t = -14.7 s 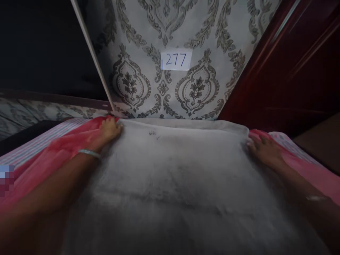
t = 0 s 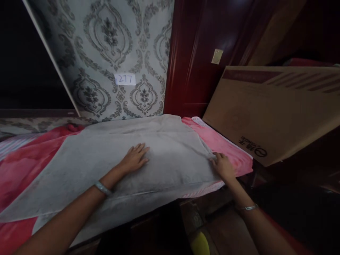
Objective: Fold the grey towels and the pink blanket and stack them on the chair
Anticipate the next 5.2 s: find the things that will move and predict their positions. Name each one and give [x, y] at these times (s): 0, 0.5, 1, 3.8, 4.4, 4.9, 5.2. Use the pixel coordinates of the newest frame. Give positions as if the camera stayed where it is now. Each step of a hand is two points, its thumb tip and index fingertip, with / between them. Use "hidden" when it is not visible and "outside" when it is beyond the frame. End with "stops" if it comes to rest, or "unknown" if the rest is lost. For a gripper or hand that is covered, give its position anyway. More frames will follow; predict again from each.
grey towel: [122, 169] [122, 163] [125, 166] [144, 165] [144, 166] [149, 168] [144, 163]
left hand: [147, 160]/[148, 150] [150, 167]/[153, 154] [149, 167]/[154, 153] [110, 144]/[109, 137] [104, 145]/[106, 140] unknown
right hand: [209, 158]/[210, 154] [201, 147]/[199, 145] [196, 134]/[196, 136] [171, 143]/[170, 140] [173, 141]/[174, 137] [189, 138]/[192, 136] [165, 159]/[163, 151]

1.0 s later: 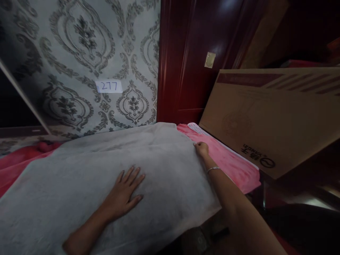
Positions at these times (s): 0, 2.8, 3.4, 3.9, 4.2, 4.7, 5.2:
grey towel: [109, 195] [135, 190] [134, 190] [143, 189] [134, 189] [132, 198] [134, 198]
left hand: [140, 195]/[145, 175] [90, 167]/[91, 157] [83, 168]/[87, 160] unknown
right hand: [195, 144]/[195, 147] [166, 159]/[165, 154] [169, 155]/[170, 149] [187, 151]/[190, 147] [160, 181]/[157, 169] [128, 201]/[121, 190] [128, 162]/[128, 155]

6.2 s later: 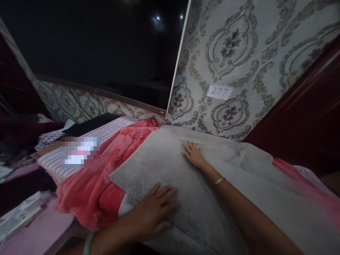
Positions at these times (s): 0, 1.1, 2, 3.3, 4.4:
grey towel: [205, 191] [198, 185] [206, 186] [208, 183] [221, 187]
left hand: [168, 221]/[179, 201] [152, 198]/[154, 174] [177, 190]/[178, 172] [263, 196]/[270, 190] [309, 207]/[312, 199]
right hand: [180, 153]/[179, 145] [148, 149]/[146, 141] [228, 229]/[218, 205] [256, 250]/[246, 219] [289, 254]/[279, 224]

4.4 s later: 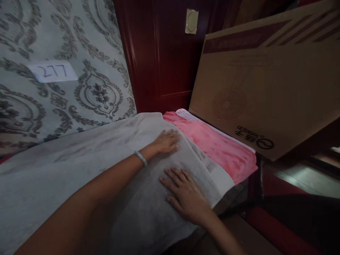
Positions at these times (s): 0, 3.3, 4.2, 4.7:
grey towel: [104, 195] [85, 217] [104, 202] [100, 205]
left hand: [176, 146]/[179, 137] [33, 222]/[43, 203] [52, 231]/[56, 204] [50, 233]/[50, 204]

